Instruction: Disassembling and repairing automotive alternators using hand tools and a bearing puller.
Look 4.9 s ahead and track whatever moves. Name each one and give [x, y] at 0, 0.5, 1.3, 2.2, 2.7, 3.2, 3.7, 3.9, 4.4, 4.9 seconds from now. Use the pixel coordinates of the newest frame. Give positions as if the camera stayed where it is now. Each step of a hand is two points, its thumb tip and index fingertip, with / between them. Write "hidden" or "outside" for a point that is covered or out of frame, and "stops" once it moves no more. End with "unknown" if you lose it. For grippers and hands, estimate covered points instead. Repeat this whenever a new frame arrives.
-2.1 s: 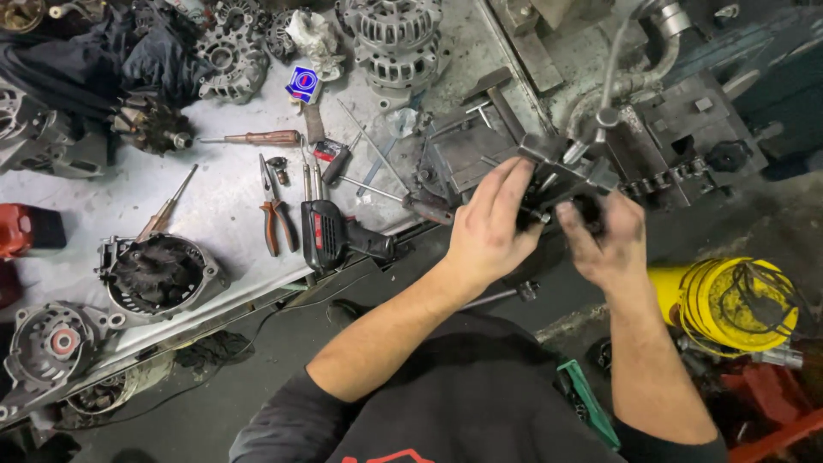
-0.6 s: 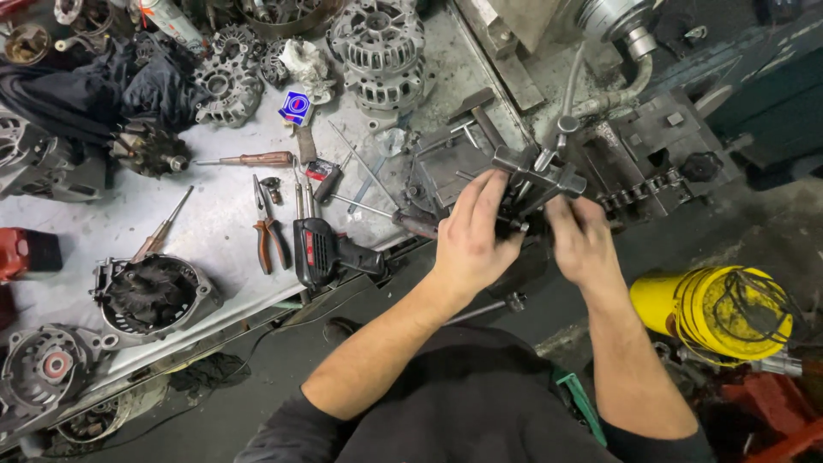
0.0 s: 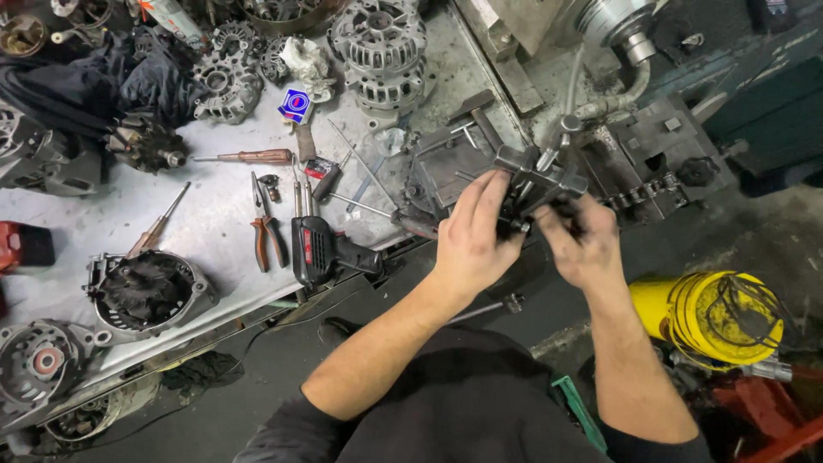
right hand: [550, 208]/[546, 202] [544, 216]/[543, 204] [544, 214]/[541, 203] [583, 209]/[563, 168] [537, 212]/[539, 192] [538, 211]/[537, 205] [551, 223]/[540, 204] [542, 220]/[543, 214] [543, 217]/[538, 197] [547, 207]/[541, 194]

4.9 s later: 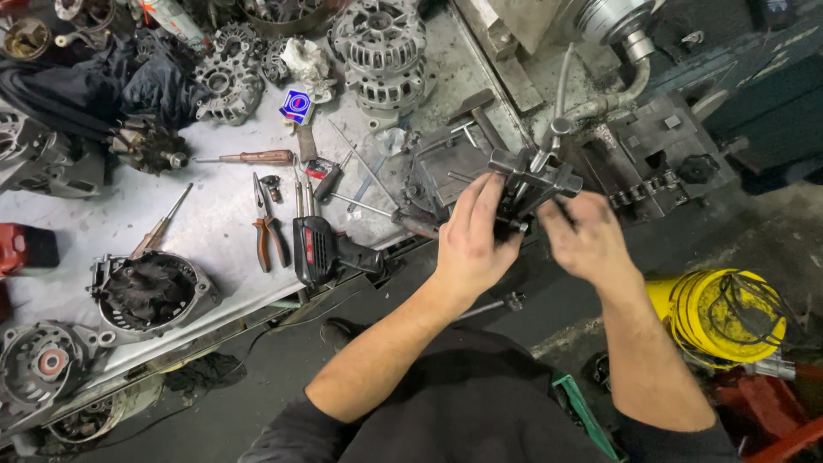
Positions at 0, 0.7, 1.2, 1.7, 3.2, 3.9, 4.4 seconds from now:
steel bearing puller with T-handle: [531, 179] [539, 178] [550, 177] [558, 174] [556, 189] stops
left hand: [512, 233]/[497, 173] [516, 235]/[505, 175] [520, 229]/[505, 170] [520, 235]/[516, 173] [527, 242]/[521, 183] stops
right hand: [551, 202]/[544, 189] [567, 196]/[541, 149] [545, 212]/[551, 196] [562, 201]/[555, 186] [559, 222]/[555, 207] [556, 215]/[552, 201] [617, 205]/[594, 160]

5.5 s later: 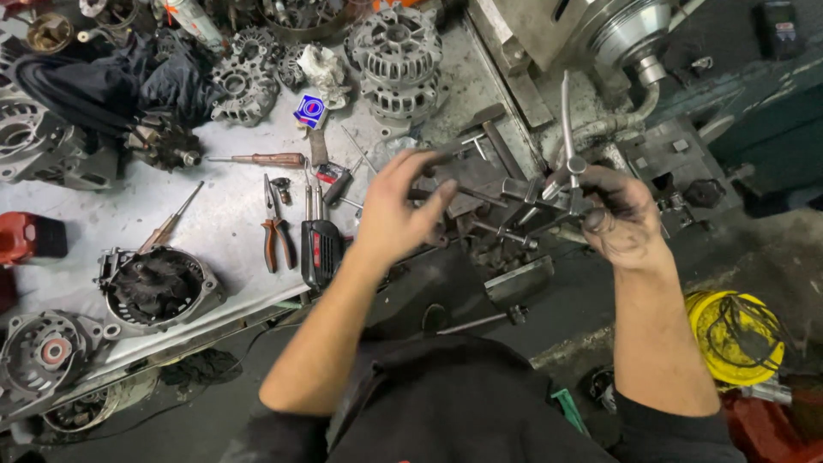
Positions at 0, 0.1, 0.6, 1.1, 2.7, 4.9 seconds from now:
left hand: [459, 197]/[448, 166] [468, 206]/[463, 177] [481, 202]/[475, 176] [517, 220]/[519, 181] [523, 225]/[535, 185] outside
right hand: [596, 226]/[577, 180] [598, 224]/[576, 181] [596, 224]/[575, 182] [554, 225]/[557, 192] [523, 250]/[524, 217] unknown

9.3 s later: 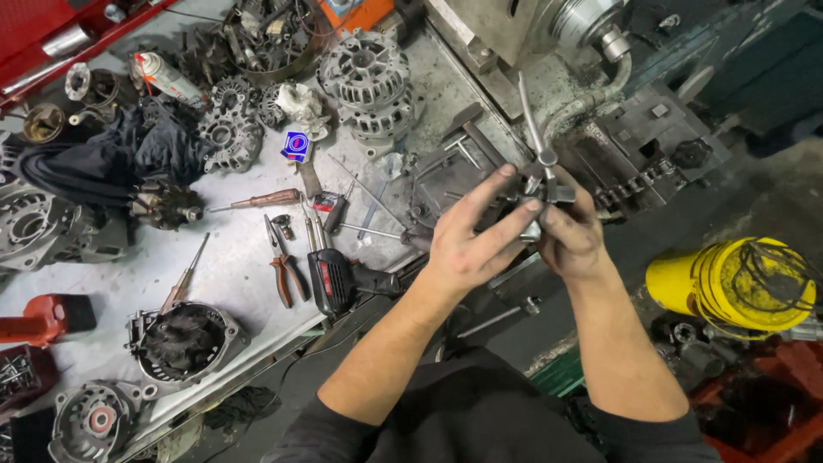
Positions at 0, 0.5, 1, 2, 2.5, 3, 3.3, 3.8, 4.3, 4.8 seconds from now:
steel bearing puller with T-handle: [536, 189] [529, 198] [541, 194] [552, 176] [530, 187] [542, 177] [515, 172] [548, 163] [546, 173] [537, 173]
chrome socket: [530, 224] [528, 226] [533, 219] hidden hidden [480, 404] [475, 404] [465, 232] [522, 184] hidden
left hand: [520, 230]/[533, 200] [529, 239]/[533, 210] [540, 230]/[522, 180] [547, 209]/[538, 169] [413, 191]/[408, 179] [477, 392]/[478, 372] [476, 403]/[480, 393] [477, 250]/[452, 229] [520, 215]/[523, 186] [506, 212]/[514, 177]
right hand: [544, 217]/[545, 185] [564, 219]/[530, 173] [560, 214]/[545, 173] [574, 194]/[558, 155] [576, 186]/[555, 153] [534, 179]/[527, 143] [545, 151]/[516, 148] [634, 140]/[560, 130] [631, 163]/[545, 151] [583, 167]/[531, 151]

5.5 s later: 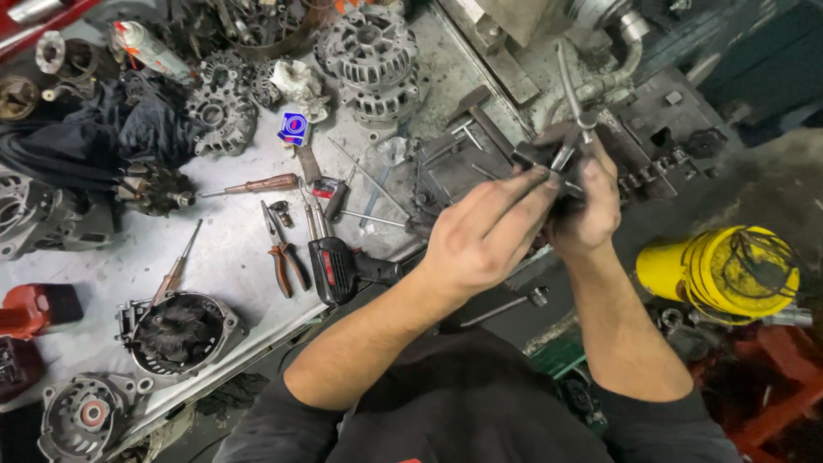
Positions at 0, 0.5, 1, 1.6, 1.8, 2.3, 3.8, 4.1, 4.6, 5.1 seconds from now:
chrome socket: hidden hidden [547, 201] [540, 197] [540, 196] [544, 210] [560, 208] [559, 213] [561, 214] [550, 208]
left hand: [535, 209]/[550, 177] [531, 203]/[545, 168] [537, 205]/[542, 179] [522, 202]/[541, 171] [529, 205]/[540, 176] [531, 210]/[530, 177] [572, 245]/[554, 159] [573, 245]/[560, 168] [576, 244]/[526, 167] [571, 233]/[527, 187]
right hand: [593, 162]/[544, 140] [591, 166]/[547, 139] [564, 191]/[549, 140] [561, 206]/[563, 142] [547, 204]/[605, 131] [529, 228]/[554, 196] [559, 233]/[575, 199] [568, 227]/[578, 202] [557, 222]/[582, 203] [587, 226]/[613, 198]

